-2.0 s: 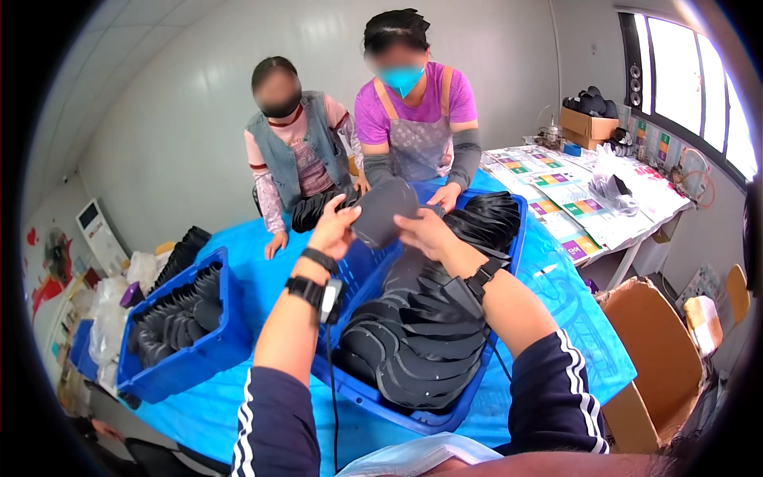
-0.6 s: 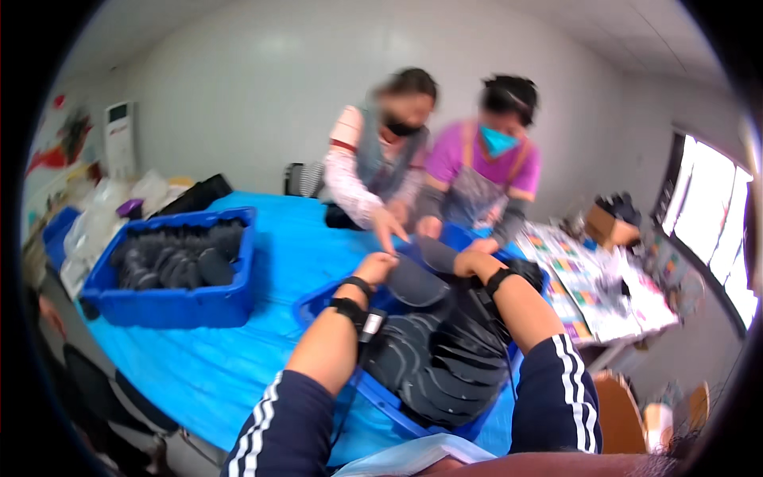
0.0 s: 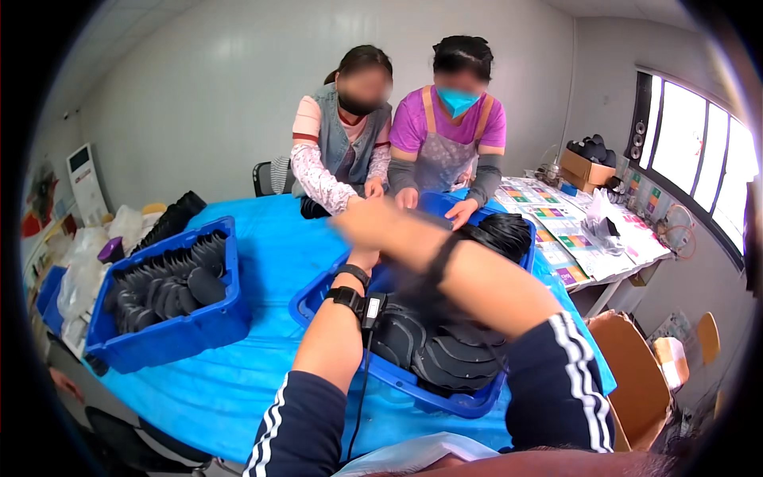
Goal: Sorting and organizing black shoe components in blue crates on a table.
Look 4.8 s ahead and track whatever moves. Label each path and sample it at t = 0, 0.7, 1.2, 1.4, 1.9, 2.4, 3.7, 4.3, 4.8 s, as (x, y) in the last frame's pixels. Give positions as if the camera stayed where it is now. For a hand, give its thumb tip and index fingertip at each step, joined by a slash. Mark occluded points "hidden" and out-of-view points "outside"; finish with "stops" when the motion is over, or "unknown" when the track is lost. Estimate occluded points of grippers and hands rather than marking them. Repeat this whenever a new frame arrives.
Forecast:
black oval shoe piece: (406, 255) (399, 257) (402, 241) (395, 234) (354, 212) (404, 197) (379, 280) (362, 295) (376, 323)
left hand: (381, 234)/(381, 234) (373, 236)/(376, 237) (375, 228)/(377, 231) (369, 223)/(371, 226) (327, 197)/(326, 204) (385, 173)/(385, 183) (355, 275)/(361, 268) (343, 303)/(344, 265) (327, 355)/(324, 325)
right hand: (354, 232)/(348, 229) (475, 246)/(472, 247) (477, 245)/(473, 244) (475, 244)/(472, 243) (451, 248)/(448, 247) (479, 250)/(476, 249) (464, 235)/(459, 216) (400, 288)/(387, 242) (393, 328)/(386, 314)

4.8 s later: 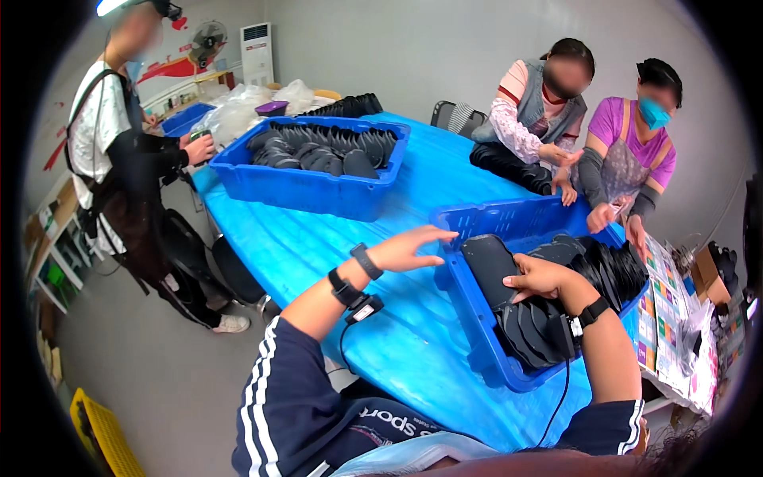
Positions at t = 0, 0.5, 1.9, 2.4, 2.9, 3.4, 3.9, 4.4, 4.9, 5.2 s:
black oval shoe piece: (492, 267) (506, 277) (496, 272) stops
left hand: (441, 264)/(455, 240) (347, 174)/(336, 156) (302, 153)/(305, 146) (315, 183)/(311, 168) (483, 231)/(503, 226) (296, 169)/(293, 168) (307, 158)/(307, 160) (310, 165)/(309, 168) (314, 161)/(308, 169) (320, 162)/(310, 170)
right hand: (504, 279)/(503, 268) (521, 282)/(524, 283) (607, 378)/(635, 359) (595, 415)/(627, 399) (600, 416)/(630, 407) (587, 392)/(620, 379) (594, 390)/(611, 382) (598, 377)/(604, 372) (574, 367)/(588, 350) (582, 368)/(592, 350)

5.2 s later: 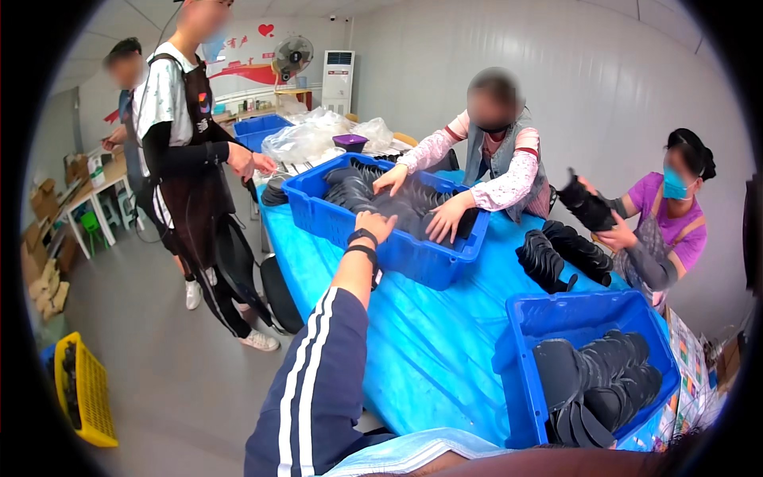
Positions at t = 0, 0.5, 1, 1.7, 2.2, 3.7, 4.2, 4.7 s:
blue plastic crate of shoe pieces: (389, 217) (391, 220) (398, 221) (403, 228) (403, 228) (408, 226) (414, 217) (387, 202)
left hand: (395, 217)/(382, 221) (407, 240)/(387, 224) (441, 249)/(417, 236) (434, 211)/(431, 199) (527, 224)/(535, 202) (410, 226)/(401, 232) (419, 230)/(408, 234) (420, 241)/(411, 246)
right hand: (602, 458)/(615, 442) (597, 459)/(614, 444) (594, 460)/(613, 445) (590, 458)/(601, 444) (592, 461)/(601, 449) (581, 458)/(603, 450) (567, 232)/(538, 210) (482, 205)/(455, 185)

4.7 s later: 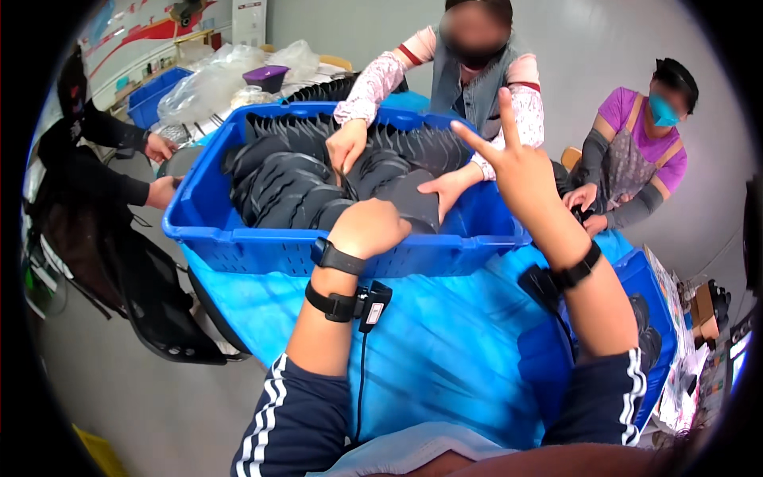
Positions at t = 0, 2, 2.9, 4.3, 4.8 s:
left hand: (399, 221)/(382, 228) (395, 220)/(380, 229) (390, 248)/(385, 236) stops
right hand: (496, 161)/(453, 131) (430, 214)/(442, 218) (469, 179)/(475, 162) (486, 160)/(512, 126) (490, 159)/(523, 132)

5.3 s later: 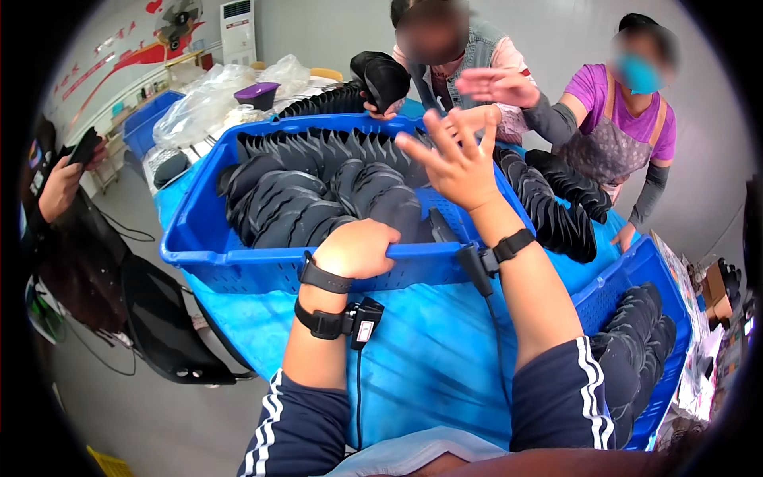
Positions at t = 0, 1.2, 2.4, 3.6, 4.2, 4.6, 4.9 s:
blue plastic crate of shoe pieces: (334, 203) (334, 203) (347, 227) stops
small stack of black shoe pieces: (380, 79) (418, 108) (475, 133) (508, 164) (505, 199) (515, 183) (505, 183)
left hand: (392, 259)/(387, 248) (387, 257)/(388, 249) (407, 177)/(357, 132) (301, 157)/(267, 118) (311, 156)/(268, 118) (305, 154)/(264, 116) (302, 157)/(262, 118)
right hand: (447, 138)/(431, 107) (423, 99)/(457, 97) (502, 155)/(499, 116) (514, 149)/(518, 146) (509, 174)/(522, 166) (509, 153)/(529, 148) (502, 148)/(506, 139)

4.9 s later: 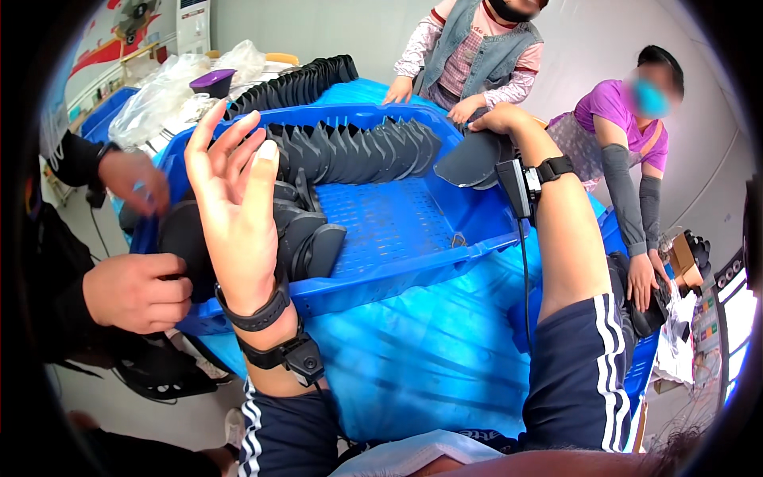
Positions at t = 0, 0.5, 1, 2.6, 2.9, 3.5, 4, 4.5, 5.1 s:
small stack of black shoe pieces: (472, 161) (452, 166) (428, 181) (437, 155) stops
thick nested stack of black shoe pieces: (303, 238) (303, 238) hidden (308, 230) (302, 226) (329, 227) (373, 214) (337, 215) (337, 215)
left hand: (269, 142)/(222, 102) (270, 142)/(226, 101) (324, 149)/(285, 101) (485, 385)/(448, 366) (485, 385)/(452, 365) (467, 396)/(442, 372) (447, 386)/(428, 363) (450, 394)/(434, 368) (461, 402)/(447, 372)
right hand: (468, 127)/(471, 117) (451, 125)/(469, 132) (418, 156)/(430, 141) (308, 183)/(313, 149) (312, 237)/(286, 163) (367, 217)/(352, 187) (426, 199)/(430, 169) (344, 267)/(342, 246) (361, 265)/(358, 255)

